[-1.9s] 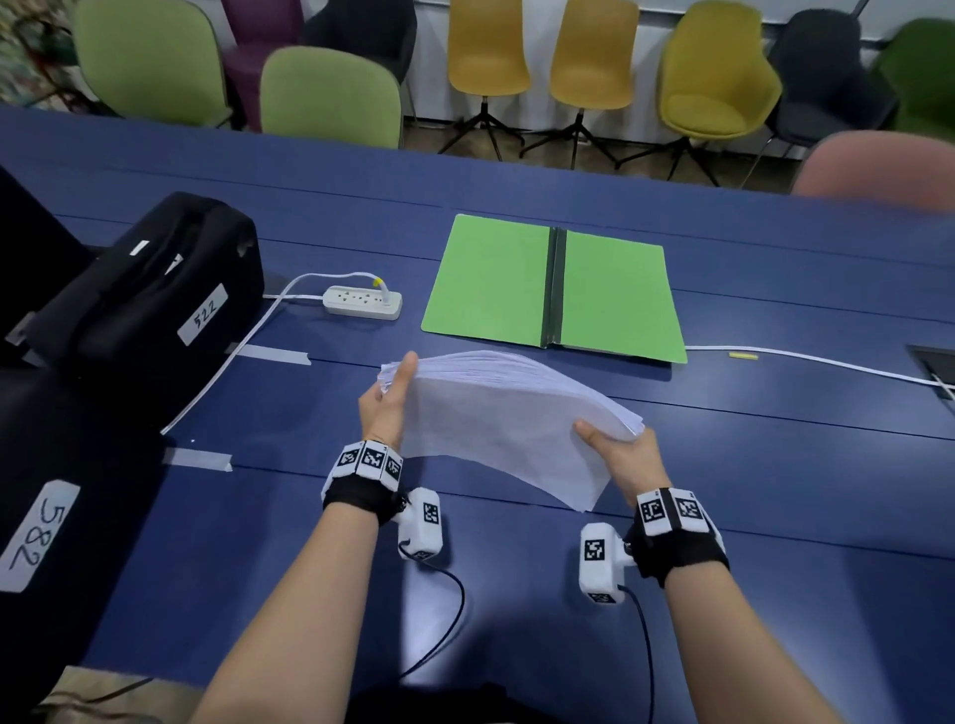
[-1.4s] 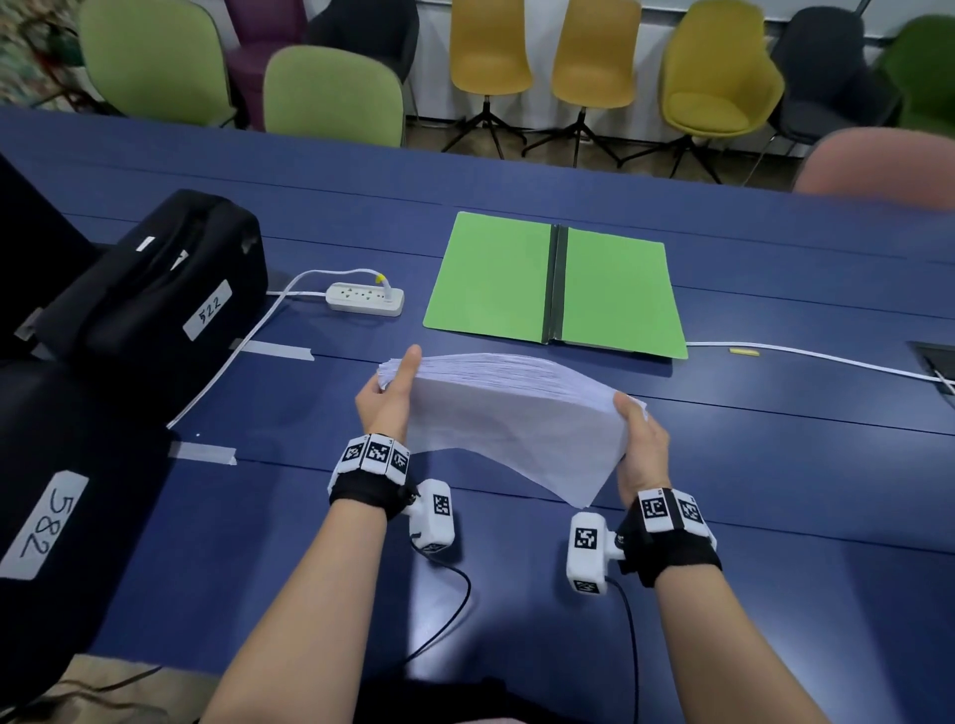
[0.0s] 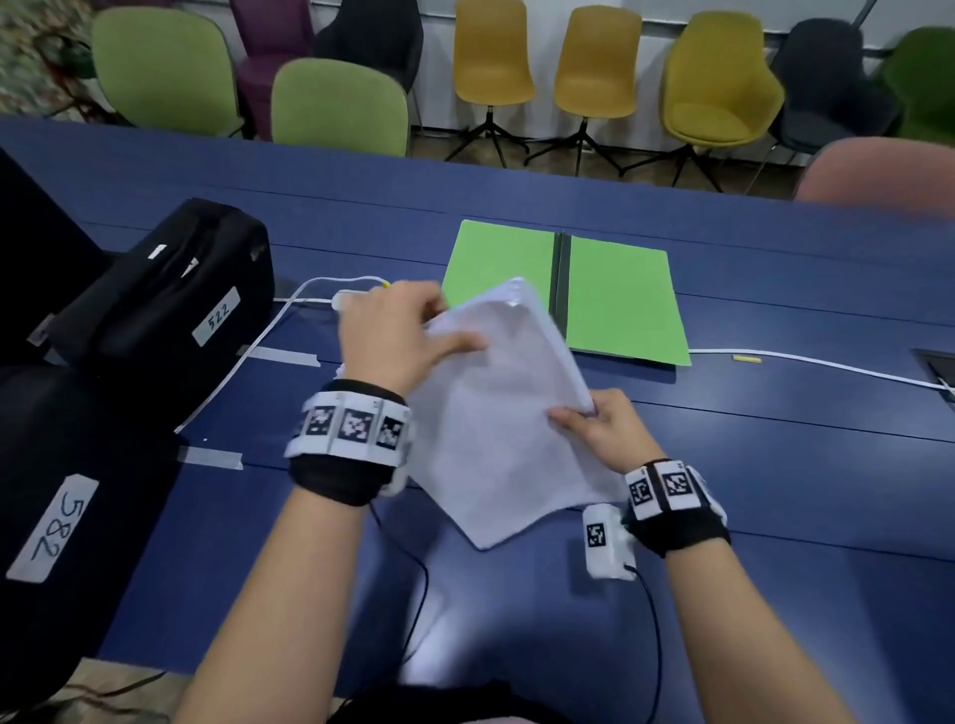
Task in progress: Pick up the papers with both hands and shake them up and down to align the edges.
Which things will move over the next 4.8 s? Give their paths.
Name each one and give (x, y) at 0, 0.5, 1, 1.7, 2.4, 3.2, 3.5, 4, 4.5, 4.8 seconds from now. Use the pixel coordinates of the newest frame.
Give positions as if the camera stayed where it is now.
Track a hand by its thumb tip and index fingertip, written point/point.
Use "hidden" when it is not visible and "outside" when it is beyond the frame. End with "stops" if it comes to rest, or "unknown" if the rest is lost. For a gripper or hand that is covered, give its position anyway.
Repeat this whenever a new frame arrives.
stack of white papers: (500, 415) (521, 338) (525, 397) (524, 386) (518, 396) (517, 393) (519, 371) (520, 415) (517, 416) (511, 414)
left hand: (489, 334)/(427, 333) (470, 335)/(453, 298) (447, 311)/(436, 355) (462, 289)/(443, 331) (485, 340)/(461, 338) (382, 384)/(379, 382) (410, 344)/(414, 342) (440, 362)/(436, 378) (432, 347)/(424, 371) (425, 321)/(396, 370)
right hand: (548, 412)/(555, 428) (576, 373)/(573, 369) (616, 325)/(619, 387) (593, 322)/(568, 326) (571, 345)/(563, 344) (634, 333)/(624, 354) (629, 352)/(620, 353) (599, 378)/(600, 389) (623, 389)/(606, 385) (573, 414)/(588, 412)

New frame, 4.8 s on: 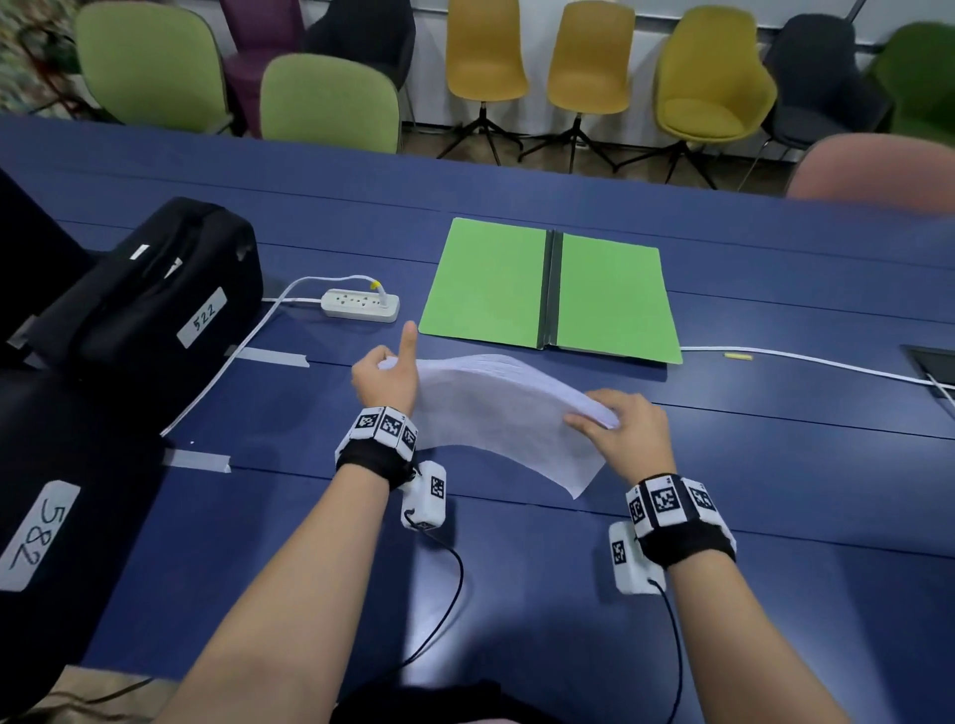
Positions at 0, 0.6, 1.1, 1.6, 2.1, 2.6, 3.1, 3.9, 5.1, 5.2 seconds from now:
stack of white papers: (500, 415) (499, 407) (527, 338) (515, 385) (514, 379) (515, 373) (514, 398) (507, 404) (486, 414) (496, 424)
left hand: (412, 322)/(384, 371) (540, 307)/(474, 306) (459, 284)/(451, 276) (462, 308)/(469, 331) (473, 305)/(469, 337) (468, 274)/(469, 306) (455, 320)/(452, 327) (455, 314)/(435, 358) (453, 431)/(439, 426) (455, 435)/(448, 429)
right hand: (562, 414)/(578, 412) (539, 392)/(548, 414) (593, 330)/(577, 335) (578, 335)/(563, 357) (571, 323)/(571, 363) (556, 331)/(551, 320) (577, 332)/(548, 346) (550, 372)/(554, 370) (522, 427)/(526, 421) (534, 420)/(534, 422)

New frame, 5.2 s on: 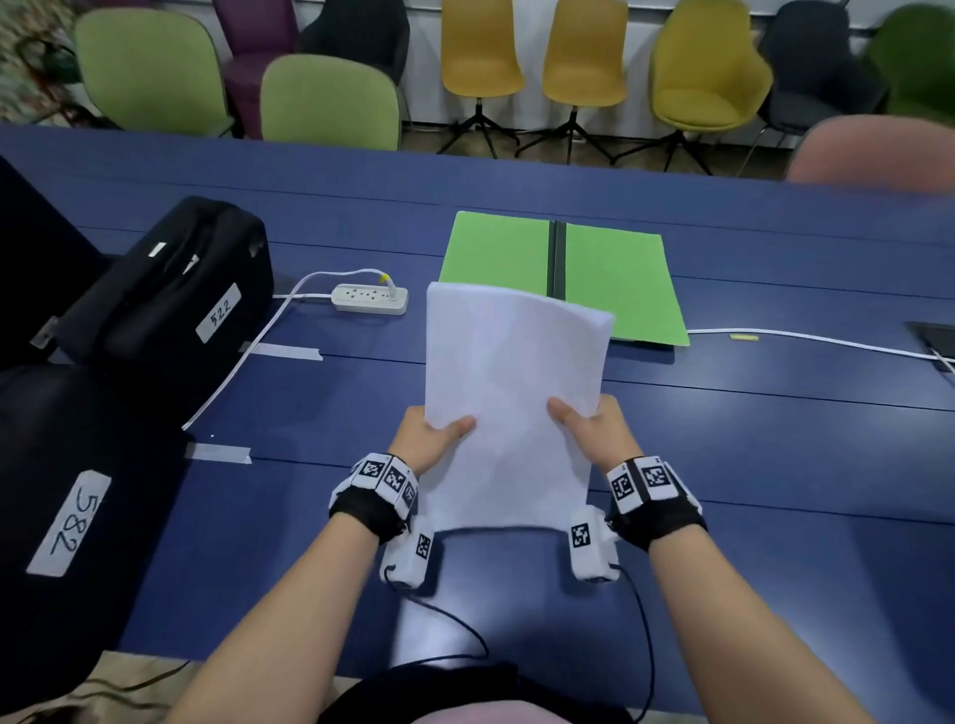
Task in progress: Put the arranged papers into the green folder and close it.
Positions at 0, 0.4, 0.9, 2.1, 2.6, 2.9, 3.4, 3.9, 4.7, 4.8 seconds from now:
stack of white papers: (512, 405) (527, 441) (480, 453) (437, 456) (446, 443) (447, 441) (477, 465) (542, 481) (586, 486) (585, 485)
green folder: (558, 273) (558, 273) (558, 273) (563, 344) (551, 404) (548, 418) (495, 471) stops
left hand: (473, 416)/(465, 412) (487, 436)/(481, 430) (434, 467)/(428, 464) (381, 477)/(387, 472) (400, 472)/(397, 465) (397, 471)/(393, 460) (426, 486)/(420, 477) (492, 482)/(479, 474) (396, 519)/(323, 513) (396, 519)/(323, 513)
right hand: (550, 400)/(550, 402) (564, 448)/(561, 445) (605, 389)/(601, 386) (624, 456)/(623, 466) (615, 473)/(600, 460) (589, 514)/(571, 468) (576, 466)/(561, 476) (586, 477)/(587, 456) (629, 488)/(642, 476) (627, 485)/(643, 473)

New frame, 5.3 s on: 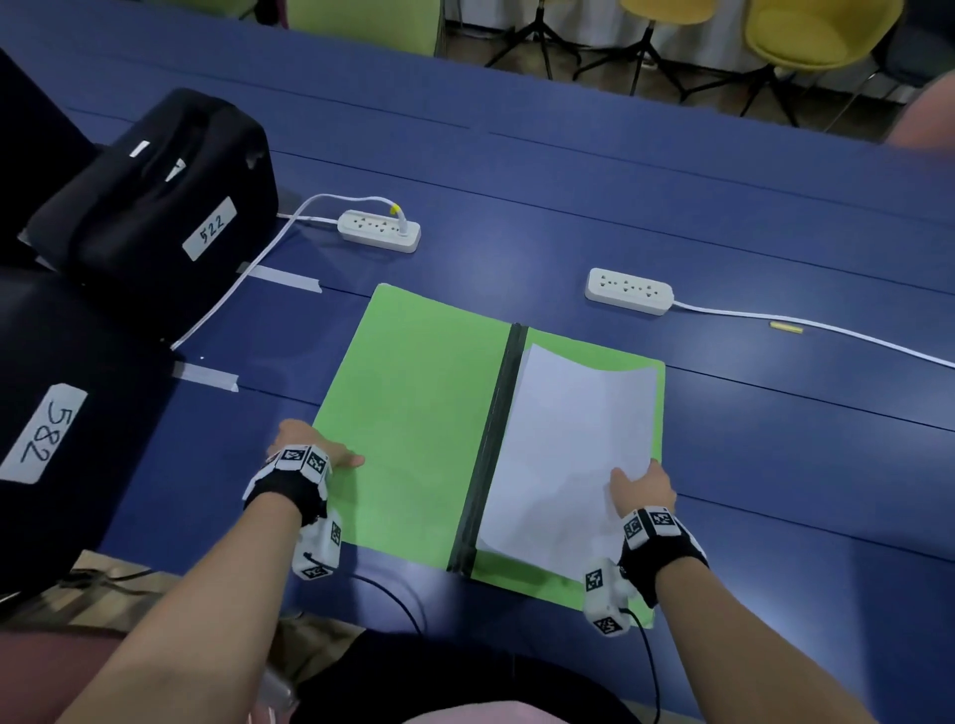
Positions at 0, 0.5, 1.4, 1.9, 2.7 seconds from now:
green folder: (489, 445) (479, 557) (600, 494) (554, 471) (507, 477)
left hand: (366, 460)/(292, 442) (355, 410)/(383, 417) (514, 475)/(486, 443) (471, 451)/(446, 435) (420, 457)/(401, 440)
right hand: (620, 474)/(643, 469) (557, 392)/(572, 388) (671, 514)/(672, 512) (608, 506)/(596, 489) (580, 496)/(568, 484)

